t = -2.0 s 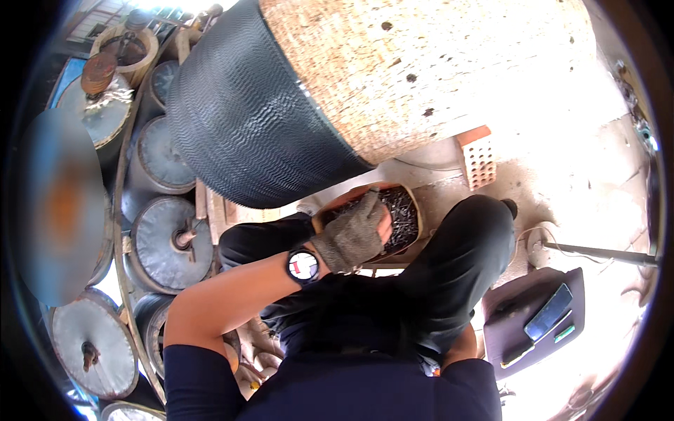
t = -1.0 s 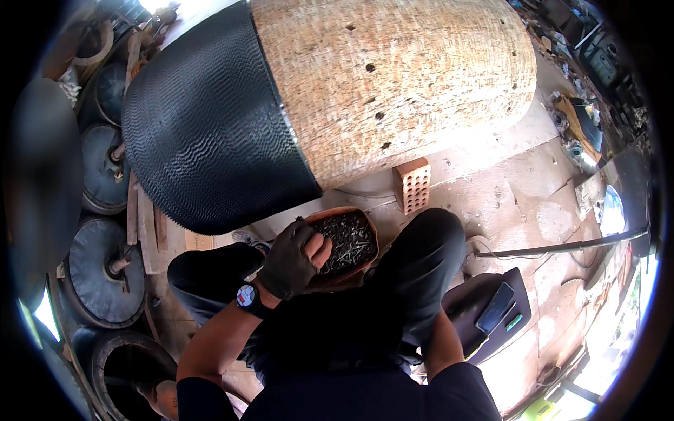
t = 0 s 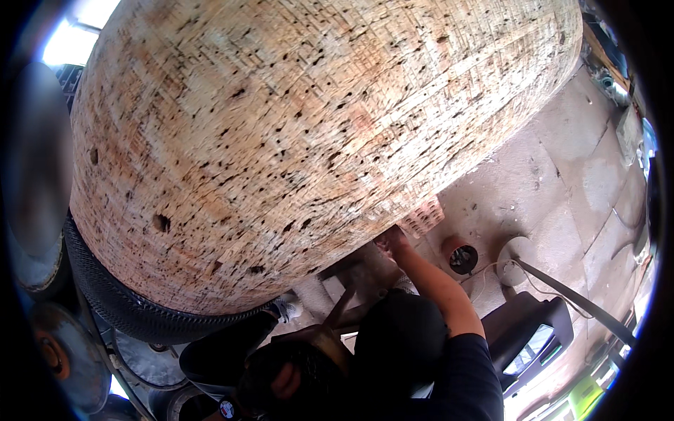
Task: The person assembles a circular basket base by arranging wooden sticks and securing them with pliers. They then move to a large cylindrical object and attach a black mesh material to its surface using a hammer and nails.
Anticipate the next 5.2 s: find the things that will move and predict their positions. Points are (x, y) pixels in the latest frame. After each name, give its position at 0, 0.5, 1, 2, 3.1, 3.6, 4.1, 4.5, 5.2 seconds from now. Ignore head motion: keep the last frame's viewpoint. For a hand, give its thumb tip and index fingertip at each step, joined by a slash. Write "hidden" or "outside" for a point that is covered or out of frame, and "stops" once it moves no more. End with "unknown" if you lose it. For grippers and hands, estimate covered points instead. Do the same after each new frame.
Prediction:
large wooden drum partly wrapped in black toothed strip: (295, 137) (295, 137) (295, 137) (291, 118) (290, 130) (273, 115) stops
thin serrated metal strip: hidden hidden hidden hidden hidden hidden hidden (367, 248) (380, 234)
left hand: (288, 382)/(298, 368) (287, 384)/(294, 370) (263, 366)/(262, 358) (149, 312)/(121, 304) (152, 316)/(126, 300) (150, 319)/(121, 302) (149, 320)/(120, 303) (154, 314)/(128, 299) (164, 301)/(144, 290)
right hand: (372, 235)/(373, 230) (372, 235)/(370, 234) (371, 250)/(366, 242) (400, 237)/(415, 191) (388, 246)/(392, 227) (374, 227)/(376, 219) (353, 240)/(353, 232) (384, 273)/(387, 265) (400, 252)/(415, 255)

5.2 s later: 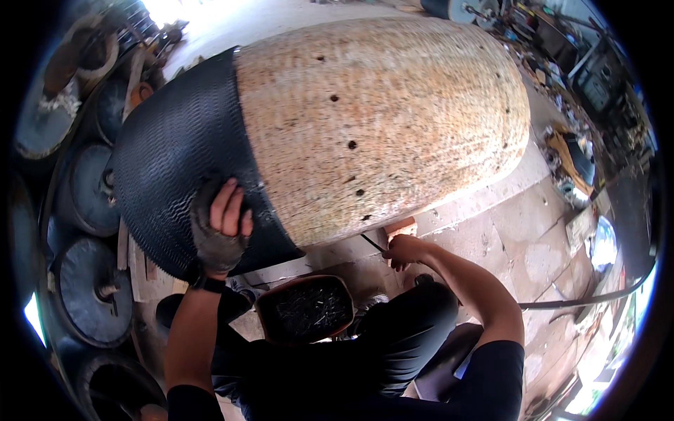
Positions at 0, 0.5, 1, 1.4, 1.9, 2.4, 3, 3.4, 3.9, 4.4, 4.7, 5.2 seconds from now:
thin serrated metal strip: (373, 243) (351, 250) (343, 253) (334, 256) (325, 268) (325, 261) (316, 242) (310, 234) (306, 224) (304, 214) (306, 216) (305, 227)
left hand: (245, 209)/(241, 190) (250, 206)/(249, 189) (252, 202)/(251, 189) (249, 206)/(250, 188) (287, 258)/(282, 234) (333, 268)/(331, 251) (315, 248)/(318, 234) (316, 244)/(312, 228) (318, 243)/(312, 244) (313, 234)/(307, 239) (315, 235)/(308, 240) (317, 251)/(310, 238)
right hand: (384, 257)/(393, 264) (356, 260)/(361, 268) (346, 259)/(348, 266) (337, 259)/(340, 268) (330, 265)/(335, 278) (326, 250)/(333, 269) (332, 257)/(327, 251) (331, 254)/(327, 250) (328, 254)/(322, 249) (321, 253)/(321, 251) stops

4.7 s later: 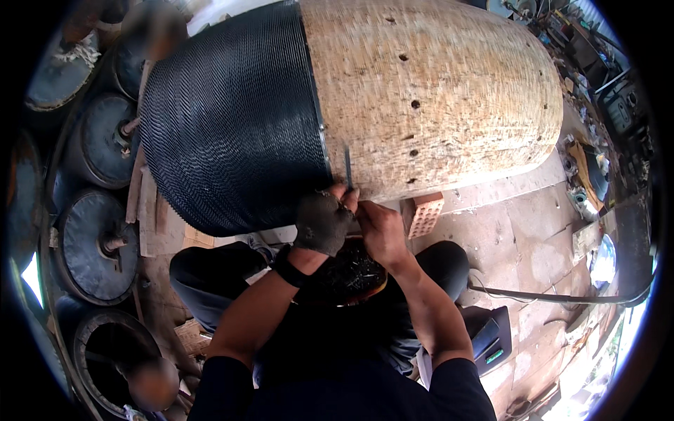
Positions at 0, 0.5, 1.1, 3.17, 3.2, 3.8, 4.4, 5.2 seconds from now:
large wooden drum partly wrapped in black toothed strip: (352, 107) (352, 107) (352, 107) (346, 114) (346, 113) (350, 105) (355, 97) (351, 92)
perforated red brick: (425, 215) (425, 215) (425, 215) (414, 227) (413, 227) (417, 223) (420, 218) (424, 215)
thin serrated metal strip: (349, 171) (345, 182) (348, 194) (401, 201) (401, 201) (398, 202) (394, 206) (399, 201)
left hand: (358, 191)/(348, 196) (357, 208)/(350, 194) (364, 210)/(364, 196) (389, 219)/(396, 193) (390, 219)/(396, 192) (391, 218)/(391, 188) (388, 216)/(393, 189) (393, 218)/(397, 188)
right hand: (360, 211)/(360, 212) (360, 215)/(359, 213) (365, 222)/(362, 219) (430, 238)/(424, 220) (431, 239)/(424, 220) (434, 236)/(428, 216) (437, 226)/(430, 208) (438, 221)/(436, 201)

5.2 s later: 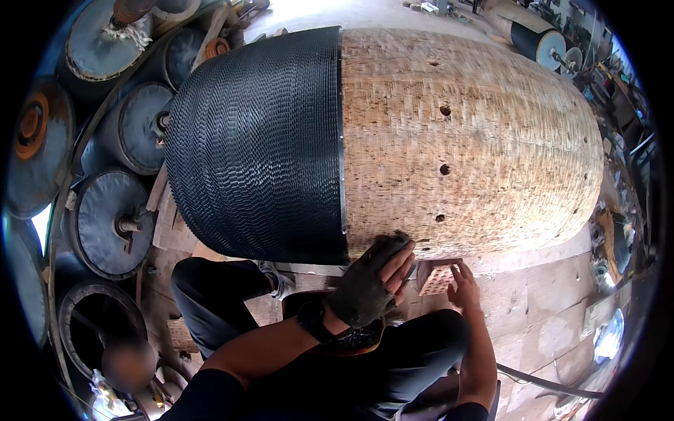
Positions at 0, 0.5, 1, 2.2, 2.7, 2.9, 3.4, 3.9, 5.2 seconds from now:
thin serrated metal strip: (411, 270) (392, 269) (376, 248) (413, 253) (409, 256) (408, 254) (388, 239) (371, 208) (375, 179)
left hand: (400, 285)/(411, 257) (388, 281)/(377, 279) (374, 277)/(371, 266) (327, 254)/(340, 226) (326, 250)/(337, 227) (326, 250)/(336, 226) (381, 282)/(380, 259) (378, 248)/(372, 249) (385, 193)/(379, 209)
right hand: (451, 286)/(453, 265) (403, 291)/(393, 285) (388, 275)/(384, 269) (406, 274)/(406, 268) (406, 275)/(406, 267) (406, 275)/(405, 268) (395, 275)/(397, 270) (378, 272)/(383, 273) (378, 263)/(376, 263)

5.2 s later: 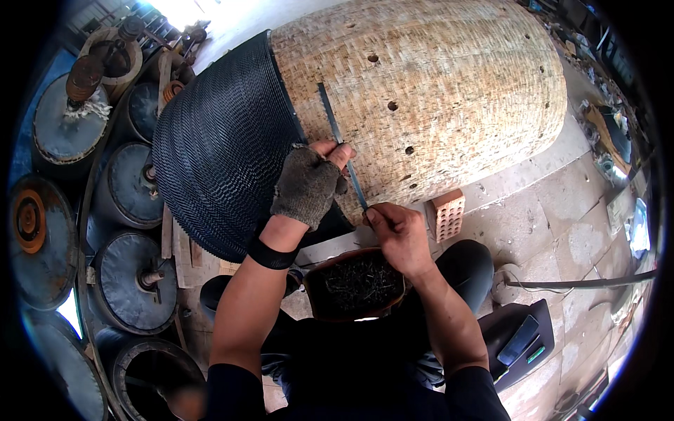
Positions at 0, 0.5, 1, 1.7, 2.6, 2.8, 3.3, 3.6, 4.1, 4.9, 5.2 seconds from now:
thin serrated metal strip: (339, 139) (344, 131) (333, 136) (322, 133) (349, 125) (358, 112) (308, 107) (332, 104) (356, 113) (406, 116) (417, 115)
left hand: (349, 145)/(352, 162) (367, 185)/(363, 188) (348, 163)/(346, 173) (339, 150)/(340, 162) (361, 123)/(350, 143) (373, 186)/(362, 173) (346, 184)/(352, 192) (352, 184)/(359, 182) (377, 194)/(383, 193) (392, 195)/(399, 196) (400, 198)/(405, 200)
right hand: (372, 212)/(372, 214) (376, 210)/(373, 210) (370, 207)/(370, 205) (373, 214)/(371, 209) (380, 208)/(383, 207) (383, 205)/(386, 205) (494, 224)/(494, 218) (479, 280)/(478, 286) (440, 299)/(441, 306) (461, 324)/(460, 327) (458, 325)/(457, 328)

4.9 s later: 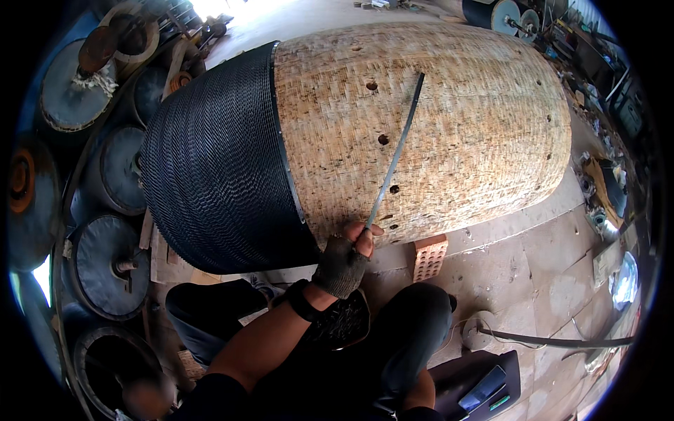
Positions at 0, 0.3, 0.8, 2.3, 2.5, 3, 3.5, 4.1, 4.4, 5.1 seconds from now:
thin serrated metal strip: (398, 153) (410, 153) (428, 165) (465, 199) (464, 213) (447, 245) (461, 234) (396, 273) (500, 225) (488, 229)
dark metal pliers: hidden hidden (492, 327) (429, 263) (431, 270) (426, 286) (436, 288) (401, 301) (433, 286) (425, 264)
left hand: (370, 232)/(378, 234) (378, 237)/(384, 239) (387, 243)/(391, 245) (405, 257)/(410, 253) (407, 260)/(411, 256) (400, 274)/(415, 263) (408, 280)/(411, 278) (390, 285)/(394, 277) (396, 268)/(402, 262) (352, 227)/(360, 229)
right hand: (428, 363)/(427, 366) (425, 364)/(424, 366) (479, 342)/(491, 322) (451, 288)/(438, 269) (442, 295)/(436, 283) (425, 320)/(417, 313) (442, 323)/(425, 308) (393, 346)/(393, 336) (425, 309)/(433, 293) (419, 291)/(429, 280)

